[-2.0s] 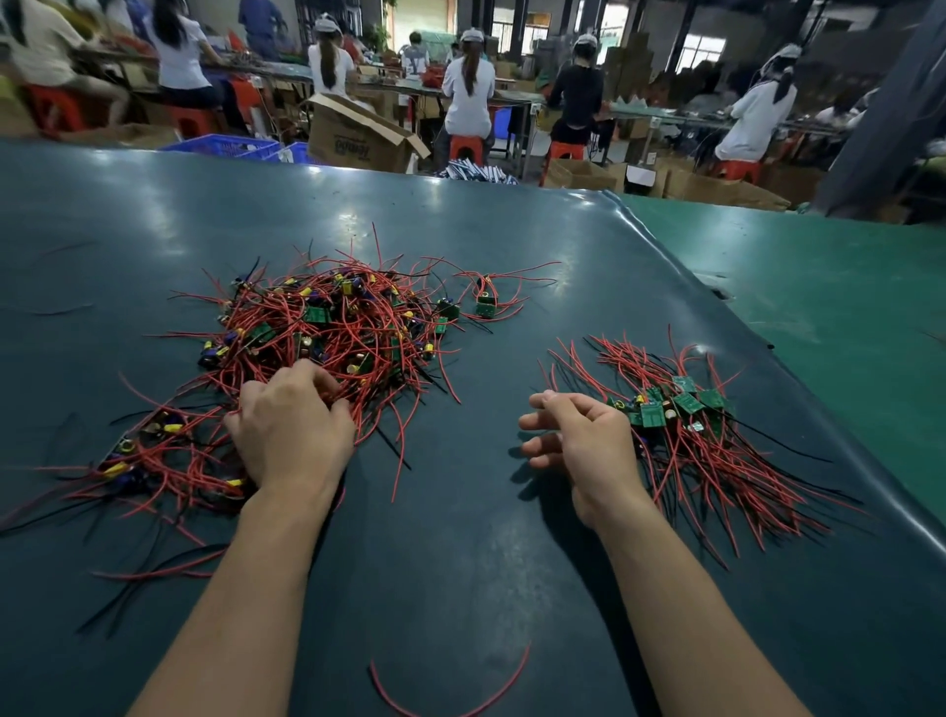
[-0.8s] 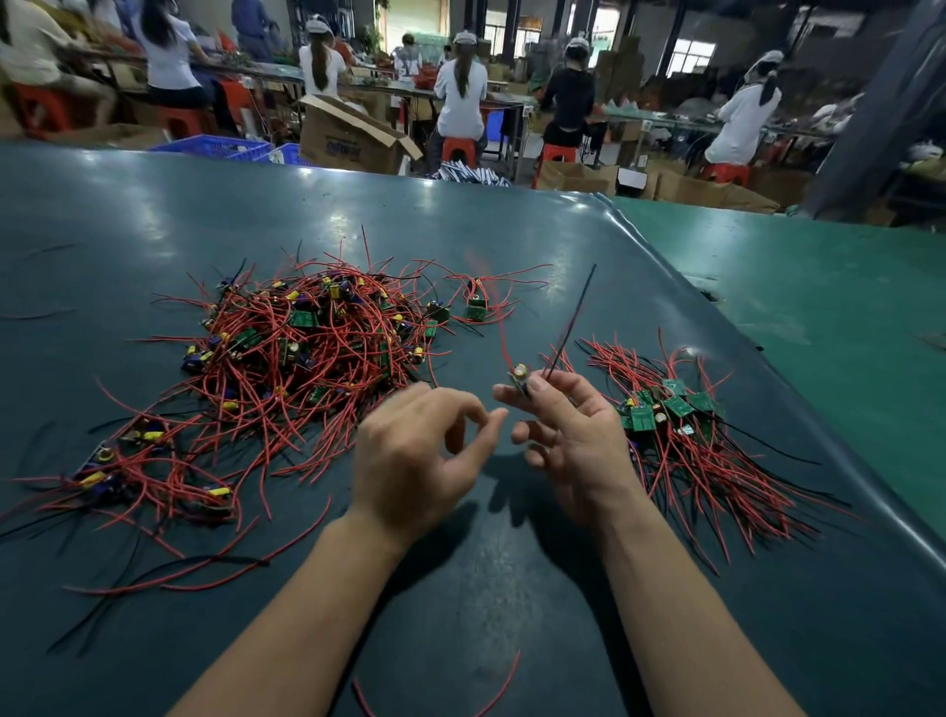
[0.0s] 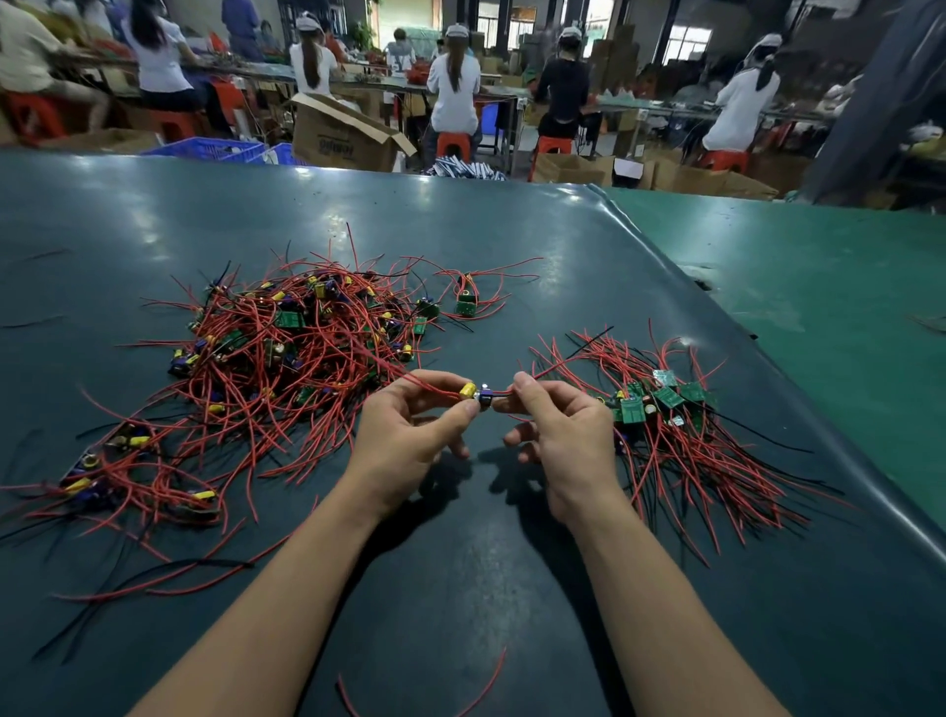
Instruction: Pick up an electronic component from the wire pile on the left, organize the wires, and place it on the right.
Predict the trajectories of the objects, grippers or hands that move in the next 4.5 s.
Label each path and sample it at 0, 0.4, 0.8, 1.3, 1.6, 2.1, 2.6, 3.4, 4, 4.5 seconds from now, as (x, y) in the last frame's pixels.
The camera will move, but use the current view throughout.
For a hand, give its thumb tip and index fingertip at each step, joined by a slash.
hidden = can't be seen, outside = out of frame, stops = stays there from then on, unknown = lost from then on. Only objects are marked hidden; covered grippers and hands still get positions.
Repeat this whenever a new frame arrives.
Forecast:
small green circuit board with red and black wires: (476, 393) (477, 402) (483, 409) (455, 382) (436, 373) (452, 376) (476, 382) (444, 374) (534, 369) hidden
left hand: (476, 407)/(468, 392) (491, 423)/(480, 402) (496, 430)/(485, 409) (468, 399)/(463, 379) (443, 383)/(439, 358) (444, 383)/(445, 320) (479, 385)/(471, 358) (456, 378)/(440, 358) (412, 354)/(414, 347) (353, 395)/(335, 398)
right hand: (517, 376)/(509, 395) (487, 392)/(492, 393) (577, 360)/(581, 370) (669, 368)/(658, 375) (478, 398)/(480, 364) (475, 392)/(469, 367) (503, 373)/(506, 373) (668, 367)/(661, 374) (547, 357)/(535, 388) (573, 353)/(538, 388)

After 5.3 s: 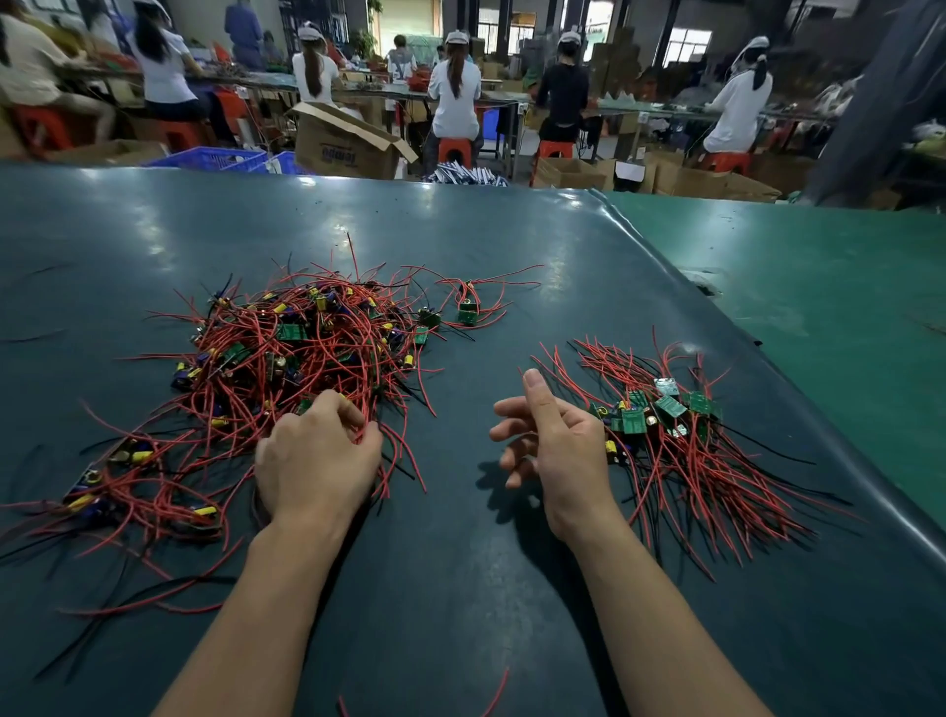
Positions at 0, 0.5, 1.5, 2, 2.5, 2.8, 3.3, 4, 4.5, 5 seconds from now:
small green circuit board with red and black wires: hidden (338, 404) (497, 408) (475, 399) (482, 425) (517, 407) (472, 407) (470, 410) (464, 393) (488, 404)
left hand: (373, 412)/(358, 417) (347, 404)/(337, 392) (481, 415)/(504, 422) (485, 411)/(480, 454) (478, 410)/(476, 405) (493, 442)/(519, 432) (462, 400)/(467, 396) (458, 404)/(473, 393) (464, 404)/(469, 391) (485, 413)/(474, 397)
right hand: (528, 372)/(497, 413) (517, 380)/(492, 418) (510, 395)/(501, 392) (510, 398)/(501, 391) (493, 403)/(492, 403) (523, 391)/(530, 390) (484, 425)/(490, 389) (478, 448)/(459, 376) (478, 406)/(467, 379) (505, 391)/(498, 402)

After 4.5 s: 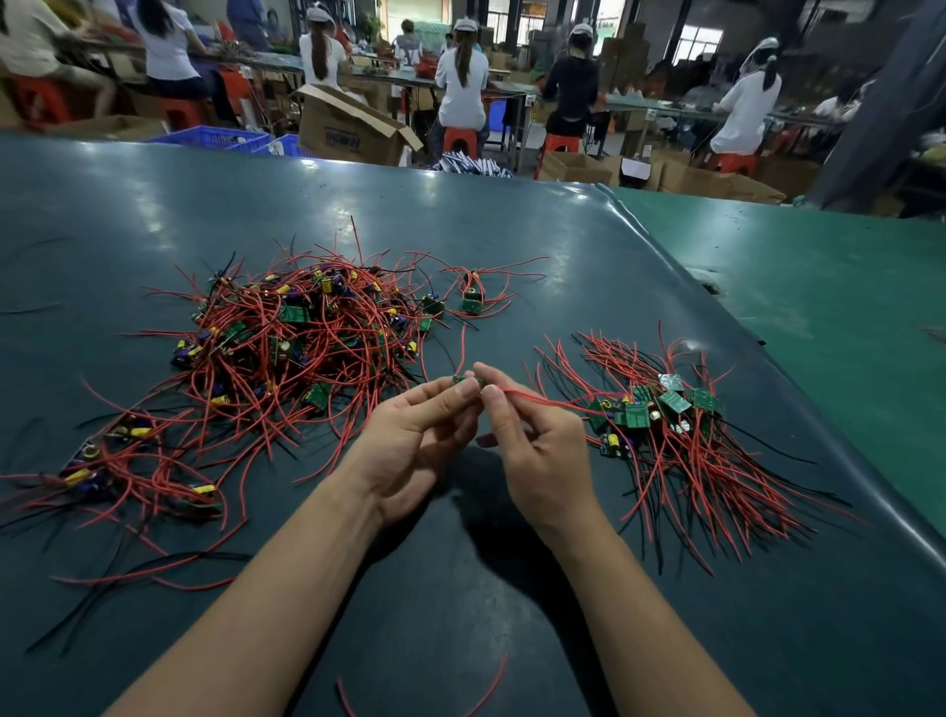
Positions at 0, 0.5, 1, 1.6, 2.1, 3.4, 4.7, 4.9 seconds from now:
small green circuit board with red and black wires: (470, 380) (494, 393) (477, 379) (484, 395) (468, 382) (494, 392) (472, 389) (471, 391)
left hand: (471, 391)/(475, 379) (491, 400)/(480, 384) (472, 388)/(466, 371) (483, 403)/(475, 389) (475, 391)/(459, 374) (490, 387)/(489, 394) (472, 371)/(467, 390) (474, 376)/(469, 394)
right hand: (484, 393)/(474, 366) (511, 380)/(504, 391) (575, 364)/(566, 382) (618, 371)/(613, 367) (617, 363)/(629, 369) (509, 378)/(499, 384) (555, 374)/(553, 396) (560, 373)/(551, 372)

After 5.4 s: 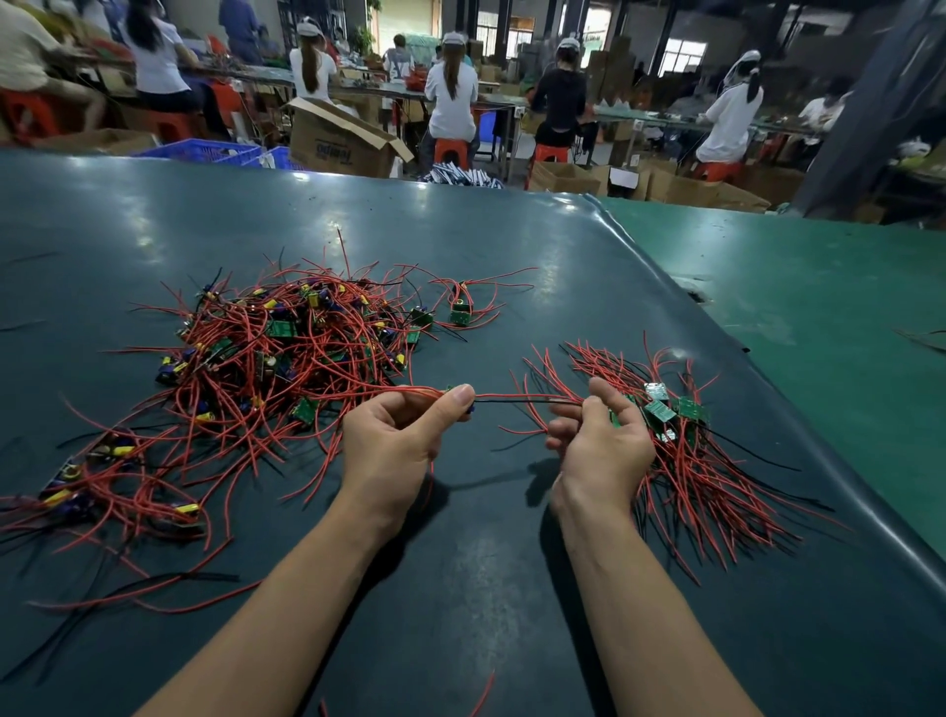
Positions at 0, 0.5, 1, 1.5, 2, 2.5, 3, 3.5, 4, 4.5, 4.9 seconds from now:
small green circuit board with red and black wires: (461, 402) (438, 381) (455, 394) (422, 370) (469, 424) hidden hidden hidden hidden hidden hidden
small green circuit board with red and black wires: (303, 411) (303, 411) (303, 411) (303, 411) (303, 411) (303, 411) (303, 413) (302, 414) (456, 407) (467, 408) (465, 408)
left hand: (468, 390)/(462, 409) (451, 379)/(447, 396) (471, 396)/(463, 407) (421, 361)/(421, 377) (465, 393)/(450, 416) (443, 382)/(431, 414) (308, 393)/(298, 394) (317, 405)/(286, 401) (443, 407)/(463, 387) (476, 423)/(467, 406) (459, 423)/(461, 405)
right hand: (589, 405)/(594, 384) (494, 387)/(509, 375) (513, 390)/(524, 382) (591, 373)/(601, 370) (450, 429)/(447, 408) (544, 384)/(530, 400) (489, 386)/(470, 417) (485, 387)/(466, 421) (472, 398)/(460, 399) (473, 405)/(472, 401) (483, 396)/(485, 403)

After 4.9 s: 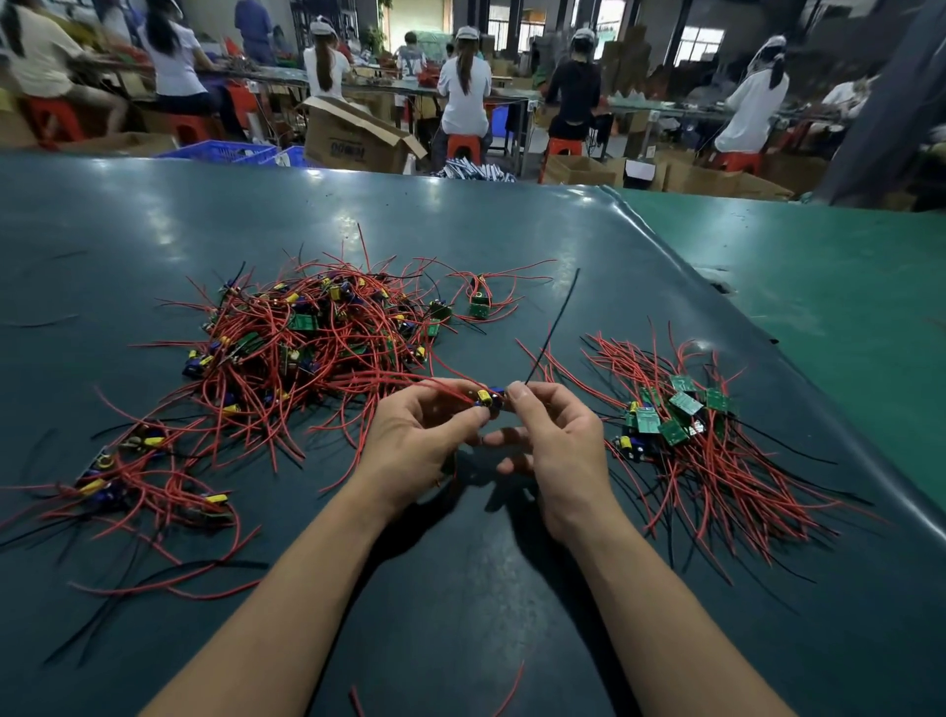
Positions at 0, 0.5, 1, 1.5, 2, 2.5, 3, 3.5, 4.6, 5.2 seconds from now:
small green circuit board with red and black wires: (491, 398) (487, 404) (487, 396) (494, 403) (498, 405) (490, 398) (498, 407) (490, 401) (434, 368) (460, 400)
left hand: (482, 414)/(484, 396) (481, 413)/(483, 397) (488, 418)/(480, 396) (497, 426)/(488, 410) (500, 425)/(490, 411) (496, 417)/(485, 407) (499, 429)/(490, 411) (495, 421)/(486, 408) (442, 373)/(434, 362) (501, 414)/(468, 380)
right hand: (507, 387)/(508, 394) (504, 393)/(501, 400) (498, 400)/(499, 404) (517, 393)/(501, 405) (584, 377)/(567, 386) (602, 367)/(589, 371) (623, 369)/(617, 382) (517, 389)/(517, 392) (465, 407)/(470, 367) (501, 382)/(481, 390)

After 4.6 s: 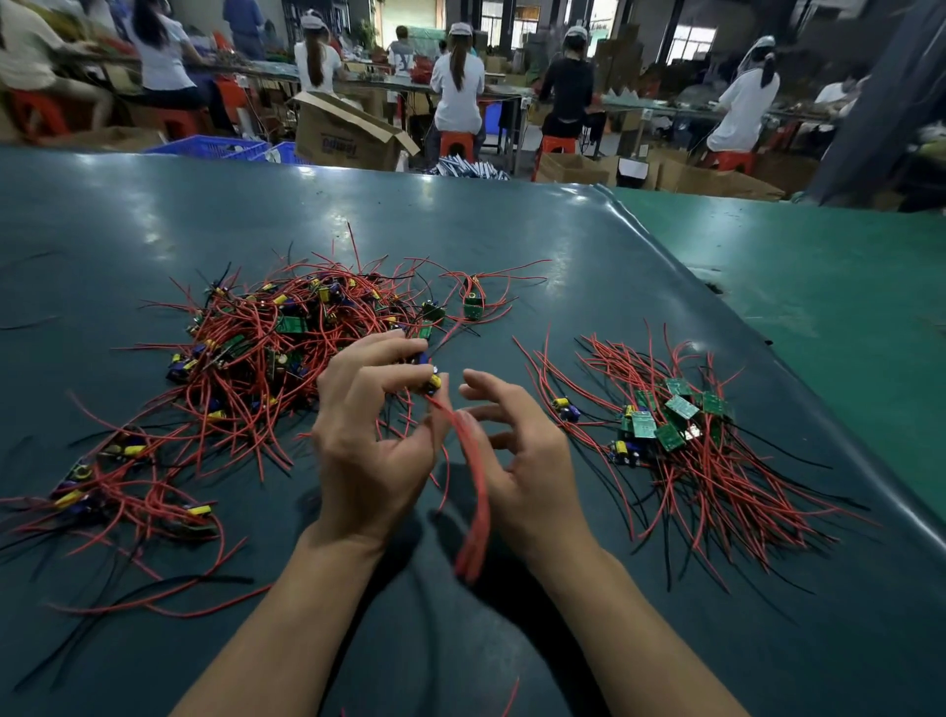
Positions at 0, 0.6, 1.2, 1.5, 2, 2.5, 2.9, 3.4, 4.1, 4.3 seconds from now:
small green circuit board with red and black wires: (426, 375) (453, 408) (455, 419) (459, 425) (445, 422) (431, 409) (457, 420) (454, 430) (641, 403) (641, 403)
left hand: (434, 379)/(425, 369) (495, 421)/(461, 387) (495, 430)/(462, 407) (497, 439)/(464, 410) (487, 430)/(451, 411) (470, 414)/(432, 399) (497, 432)/(463, 404) (479, 429)/(473, 392) (336, 369)/(323, 390) (376, 392)/(356, 388)
right hand: (458, 415)/(463, 373) (495, 389)/(474, 397) (576, 376)/(566, 390) (584, 382)/(587, 398) (602, 371)/(591, 386) (602, 365)/(586, 386) (507, 388)/(499, 402) (460, 422)/(450, 447) (581, 385)/(562, 391) (556, 385)/(531, 400)

